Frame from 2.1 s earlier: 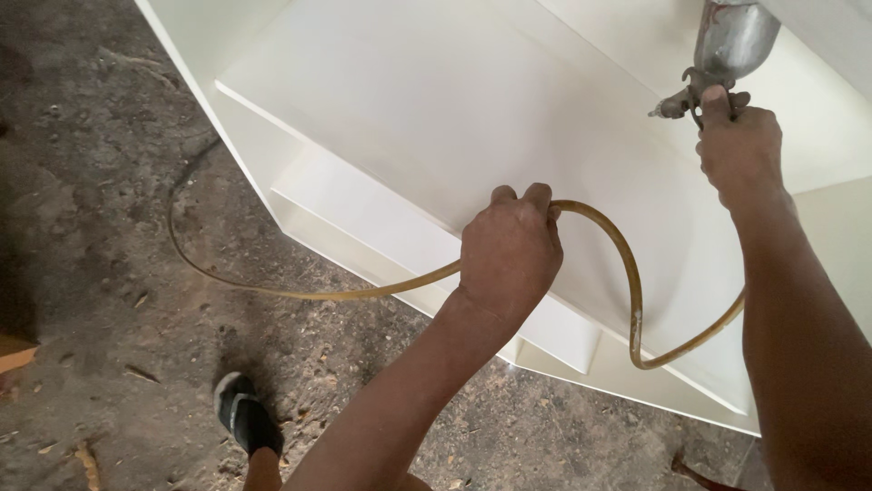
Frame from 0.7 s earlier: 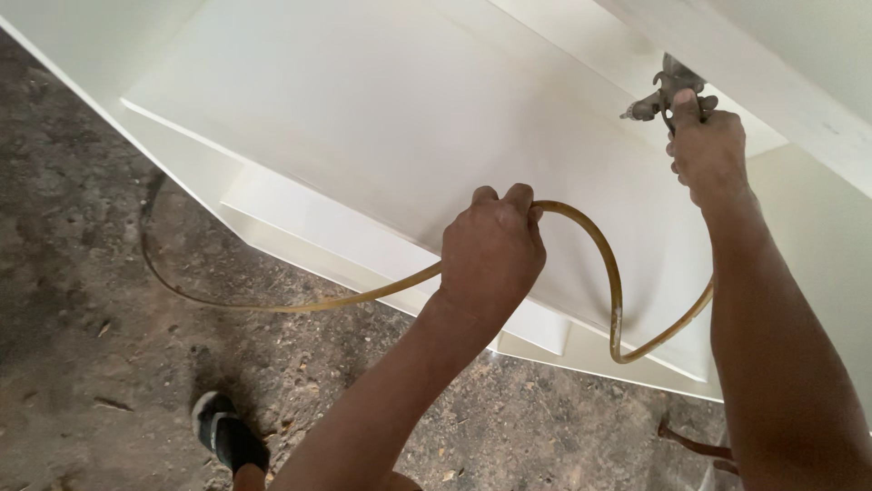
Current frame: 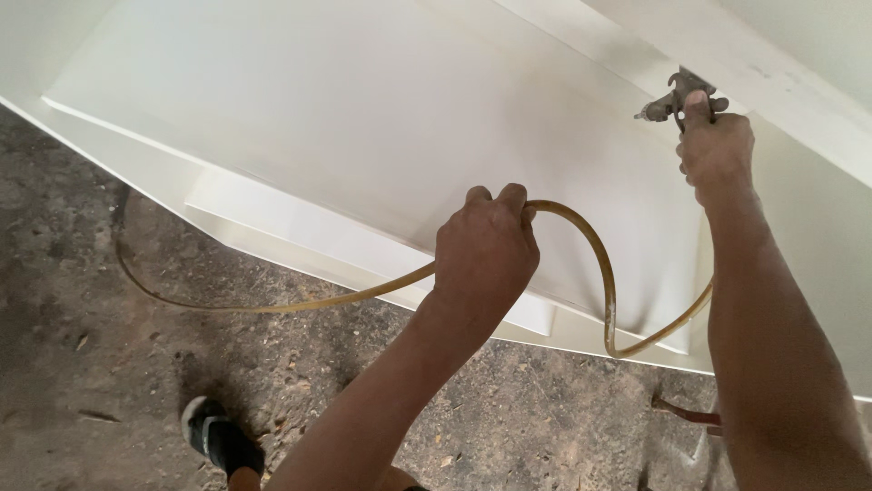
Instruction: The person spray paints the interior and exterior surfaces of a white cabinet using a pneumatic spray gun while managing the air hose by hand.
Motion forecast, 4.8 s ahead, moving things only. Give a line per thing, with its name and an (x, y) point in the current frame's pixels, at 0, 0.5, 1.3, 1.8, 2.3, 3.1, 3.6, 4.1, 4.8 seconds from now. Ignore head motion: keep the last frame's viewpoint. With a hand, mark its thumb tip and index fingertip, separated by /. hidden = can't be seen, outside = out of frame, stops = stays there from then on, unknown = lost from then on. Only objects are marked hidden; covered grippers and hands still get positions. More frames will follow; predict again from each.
metal spray gun with paint cup: (692, 87) (708, 111) (715, 122) (720, 118) (676, 109) (585, 70) (572, 68) (594, 83) (506, 52)
yellow air hose: (432, 269) (440, 270) (442, 270) (442, 268) (415, 269) (349, 270) (341, 270) (341, 268) (285, 269)
left hand: (530, 210)/(514, 211) (537, 212)/(522, 216) (541, 212)/(527, 213) (541, 212)/(528, 215) (511, 206)/(498, 213) (433, 199)/(423, 206) (422, 198)/(413, 206) (423, 196)/(414, 205) (363, 186)/(355, 193)
right hand: (696, 92)/(685, 139) (715, 108)/(712, 123) (730, 120)/(705, 159) (720, 121)/(710, 140) (685, 113)/(671, 151) (591, 77)/(587, 124) (578, 72)/(572, 122) (592, 88)/(592, 130) (510, 60)/(517, 104)

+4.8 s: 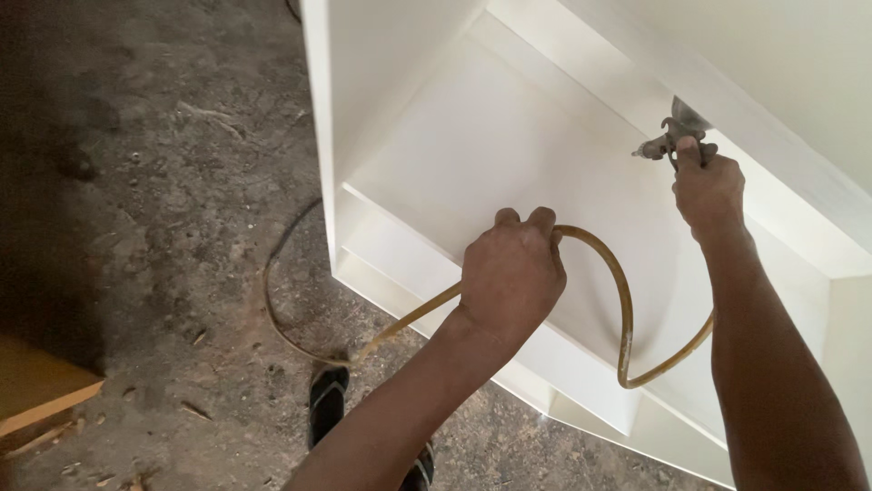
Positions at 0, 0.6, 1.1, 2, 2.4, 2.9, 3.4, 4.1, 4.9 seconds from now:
metal spray gun with paint cup: (683, 130) (658, 99) (641, 76) (617, 325) (673, 447) outside outside outside outside
yellow air hose: (456, 289) (427, 277) (414, 271) (441, 425) (526, 459) outside outside (480, 460) (468, 441)
left hand: (553, 234)/(540, 238) (520, 216)/(506, 220) (503, 208)/(493, 213) (429, 429)/(425, 417) (507, 464)/(503, 450) outside outside (461, 465)/(467, 437) (448, 442)/(452, 416)
right hand: (685, 138)/(676, 179) (658, 107)/(651, 147) (639, 82)/(636, 126) (606, 375)/(598, 376) (651, 490)/(654, 477) outside outside outside outside/(757, 467)

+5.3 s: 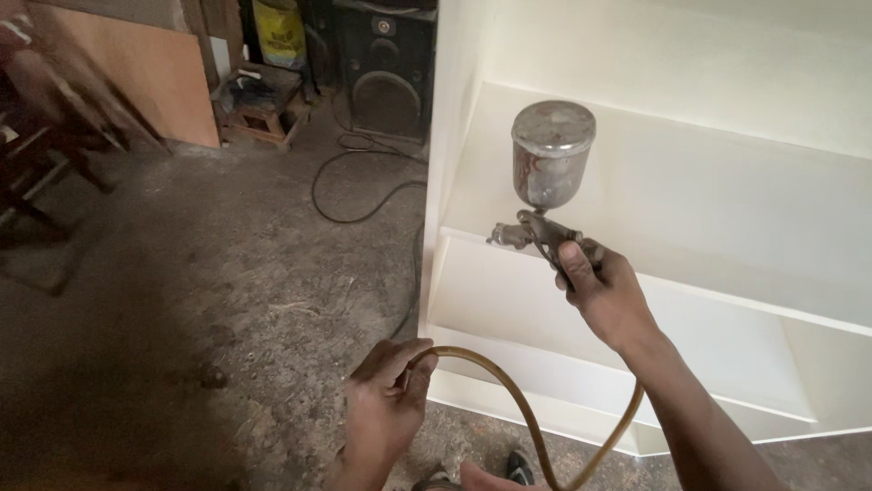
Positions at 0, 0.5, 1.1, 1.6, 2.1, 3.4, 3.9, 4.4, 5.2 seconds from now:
metal spray gun with paint cup: (544, 215) (536, 232) (640, 85) (590, 40) outside outside outside outside outside
yellow air hose: (441, 351) (436, 350) (431, 291) (450, 270) (472, 151) outside outside outside (682, 475)
left hand: (430, 358)/(425, 340) (424, 356)/(419, 340) (415, 301)/(410, 278) (437, 279)/(433, 261) (454, 162)/(451, 133) outside outside outside (674, 474)/(662, 459)
right hand: (562, 242)/(565, 280) (557, 267)/(546, 293) (640, 184)/(604, 185) (599, 134)/(576, 153) outside outside outside outside outside

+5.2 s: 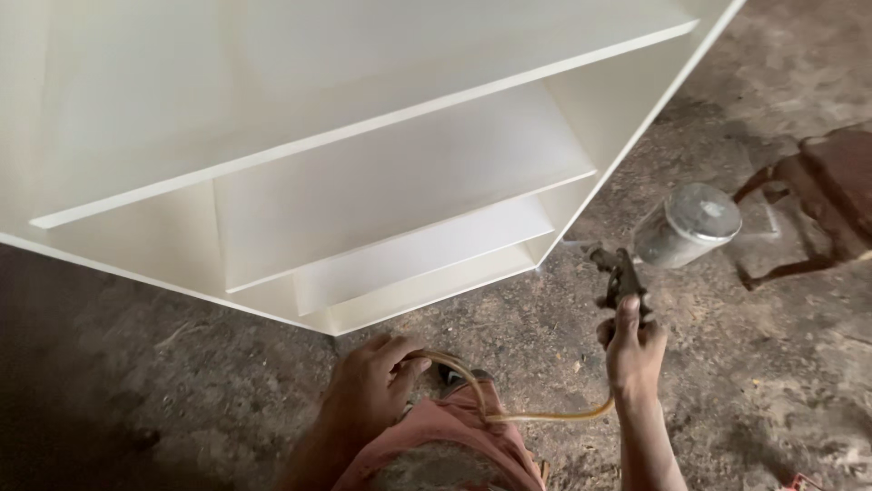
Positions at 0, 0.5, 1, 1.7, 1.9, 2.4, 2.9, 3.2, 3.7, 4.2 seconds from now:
metal spray gun with paint cup: (638, 262) (572, 204) (555, 203) (546, 211) (547, 208) (571, 199) (584, 198) (576, 202) (600, 193) (590, 202)
yellow air hose: (435, 356) (460, 308) (471, 296) (469, 292) (469, 294) (470, 294) (473, 294) (473, 297) (479, 299) (482, 298)
left hand: (422, 364)/(420, 352) (455, 316)/(447, 311) (468, 304)/(460, 300) (467, 300)/(459, 292) (467, 301)/(460, 295) (469, 301)/(461, 297) (470, 302)/(462, 297) (471, 303)/(464, 298) (476, 308)/(472, 296) (474, 303)/(471, 301)
right hand: (631, 297)/(599, 317) (574, 231)/(564, 248) (560, 232)/(560, 247) (552, 242)/(553, 255) (552, 237)/(553, 251) (574, 227)/(573, 241) (587, 222)/(585, 234) (580, 228)/(580, 241) (593, 213)/(602, 233) (592, 229)/(594, 242)

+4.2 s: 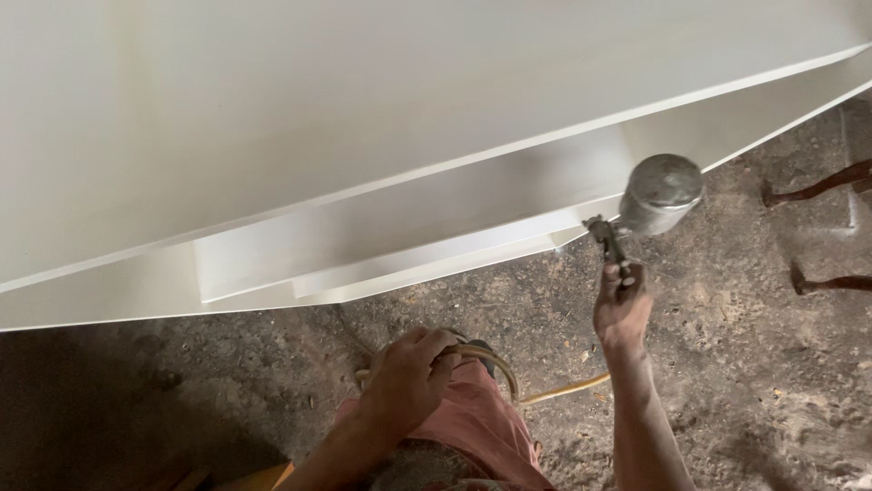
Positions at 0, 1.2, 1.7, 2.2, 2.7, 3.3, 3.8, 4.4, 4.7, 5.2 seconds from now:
metal spray gun with paint cup: (620, 229) (523, 226) (392, 244) (348, 256) (301, 282) (248, 287) (282, 295) (284, 301) (244, 296) (130, 318)
yellow air hose: (463, 349) (433, 381) (355, 450) (351, 450) (335, 465) (322, 474) (327, 469) (330, 468) (319, 471) outside
left hand: (453, 356)/(451, 349) (425, 392)/(418, 380) (345, 451)/(347, 449) (348, 456)/(355, 452) (333, 473)/(335, 464) (322, 480)/(326, 476) (325, 477)/(331, 469) (325, 475)/(331, 465) (319, 479)/(322, 470) outside
right hand: (614, 268)/(615, 274) (534, 265)/(542, 274) (422, 273)/(438, 276) (378, 275)/(410, 264) (324, 297)/(358, 282) (262, 301)/(298, 274) (297, 307)/(334, 278) (297, 314)/(328, 281) (262, 312)/(298, 280) (153, 330)/(197, 299)

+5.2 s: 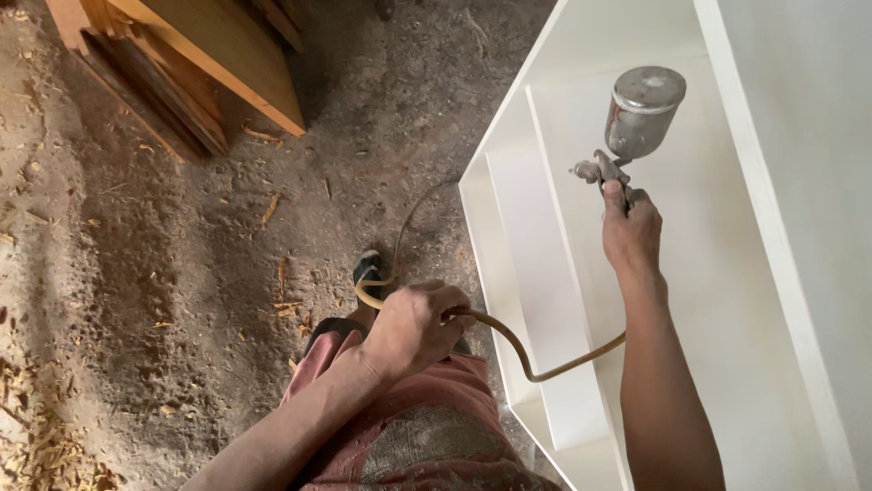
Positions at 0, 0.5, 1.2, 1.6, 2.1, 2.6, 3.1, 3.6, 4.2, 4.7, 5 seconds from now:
metal spray gun with paint cup: (619, 161) (609, 204) (573, 174) (496, 254) (468, 337) (471, 243) (471, 243) (468, 245) (510, 266) (505, 261) (507, 258)
yellow air hose: (469, 312) (472, 310) (378, 242) (360, 220) (327, 289) (399, 210) (400, 215) (408, 217) (424, 227) stops
left hand: (470, 318)/(463, 313) (471, 316)/(465, 307) (369, 249)/(379, 240) (398, 257)/(396, 261) (399, 298)/(395, 292) (417, 243)/(416, 245) (423, 246)/(427, 239) (425, 249)/(429, 246) (439, 256)/(441, 255) stops
right hand: (610, 185)/(614, 214) (605, 222)/(614, 246) (566, 208)/(547, 223) (482, 285)/(479, 290) (473, 334)/(472, 338) (457, 258)/(460, 263) (453, 257)/(460, 261) (454, 264)/(457, 266) (506, 272)/(501, 279) (498, 268)/(497, 276) (501, 264)/(500, 273)

